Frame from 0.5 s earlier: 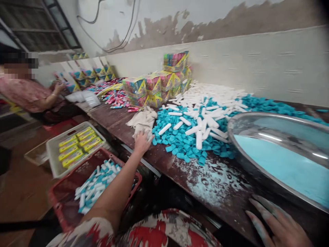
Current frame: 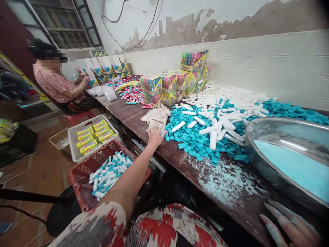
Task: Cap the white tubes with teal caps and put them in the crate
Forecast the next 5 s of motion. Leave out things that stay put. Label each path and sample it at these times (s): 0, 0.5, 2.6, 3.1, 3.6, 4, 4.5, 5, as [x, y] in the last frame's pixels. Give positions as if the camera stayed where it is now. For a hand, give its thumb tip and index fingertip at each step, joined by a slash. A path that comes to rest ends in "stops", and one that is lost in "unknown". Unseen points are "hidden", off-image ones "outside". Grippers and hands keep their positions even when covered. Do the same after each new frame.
white tube: [213, 141] [213, 141] [213, 141] [213, 141] [213, 141] [244, 157] outside outside
steel bowl of blue powder: [296, 161] [296, 161] [296, 161] [296, 161] [296, 161] [296, 161] [296, 161] outside
left hand: [166, 132]/[163, 127] [165, 132]/[163, 128] [166, 131]/[164, 128] [170, 131]/[169, 127] [208, 133]/[207, 131] [236, 156]/[237, 156] [286, 168]/[268, 167] [303, 169]/[278, 166]

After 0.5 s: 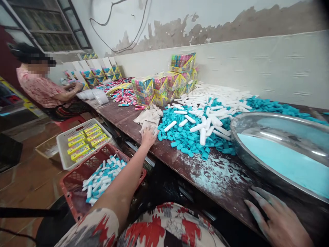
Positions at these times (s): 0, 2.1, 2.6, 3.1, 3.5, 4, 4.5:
white tube: [203, 136] [203, 136] [203, 136] [203, 136] [229, 149] [309, 201] outside
steel bowl of blue powder: [285, 156] [285, 156] [285, 156] [285, 156] [285, 156] [285, 156] [326, 157]
left hand: [158, 131]/[156, 128] [158, 130]/[157, 128] [163, 130]/[161, 127] [198, 130]/[197, 129] [221, 149]/[223, 149] [262, 155]/[249, 156] [275, 155]/[257, 155]

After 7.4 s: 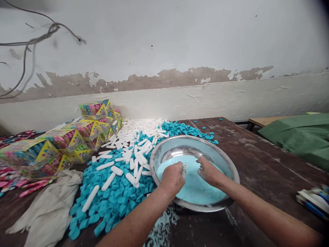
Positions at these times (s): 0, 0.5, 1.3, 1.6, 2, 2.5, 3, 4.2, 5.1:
white tube: [184, 170] [161, 177] [105, 232] [111, 233] [124, 242] [141, 242] [109, 245] [105, 242] [104, 243]
teal cap: hidden hidden hidden hidden [135, 228] [145, 237] [118, 231] [108, 230] [109, 232]
left hand: [184, 172]/[184, 172] [163, 176]/[164, 175] [108, 227]/[113, 228] [115, 228]/[120, 226] [128, 240]/[132, 241] outside/[141, 240] [116, 239]/[113, 241] [118, 236]/[124, 232] [114, 235]/[117, 236]
right hand: [196, 178]/[185, 171] [186, 175]/[179, 167] [142, 204]/[142, 202] [142, 210]/[139, 206] [135, 227]/[141, 228] [137, 241]/[146, 234] [139, 214]/[139, 215] [127, 236]/[123, 232] [132, 211]/[130, 207]

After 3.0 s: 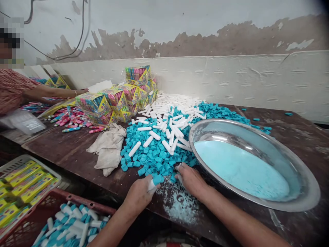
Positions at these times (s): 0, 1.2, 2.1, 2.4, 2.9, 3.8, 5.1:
white tube: [152, 186] [152, 183] [149, 183] [149, 183] [143, 183] [155, 185] [156, 188]
teal cap: [158, 180] [154, 176] [153, 178] [152, 177] [147, 176] [159, 179] [161, 182]
left hand: [158, 185]/[154, 184] [165, 185]/[165, 183] [158, 182]/[158, 183] [156, 181]/[157, 182] [151, 180]/[152, 181] [163, 182]/[162, 186] [164, 188]/[162, 192]
right hand: [176, 176]/[176, 176] [168, 187]/[165, 183] [169, 171]/[167, 168] [173, 176]/[170, 173] [167, 177]/[166, 175] [186, 163]/[182, 160] [182, 176]/[185, 179]

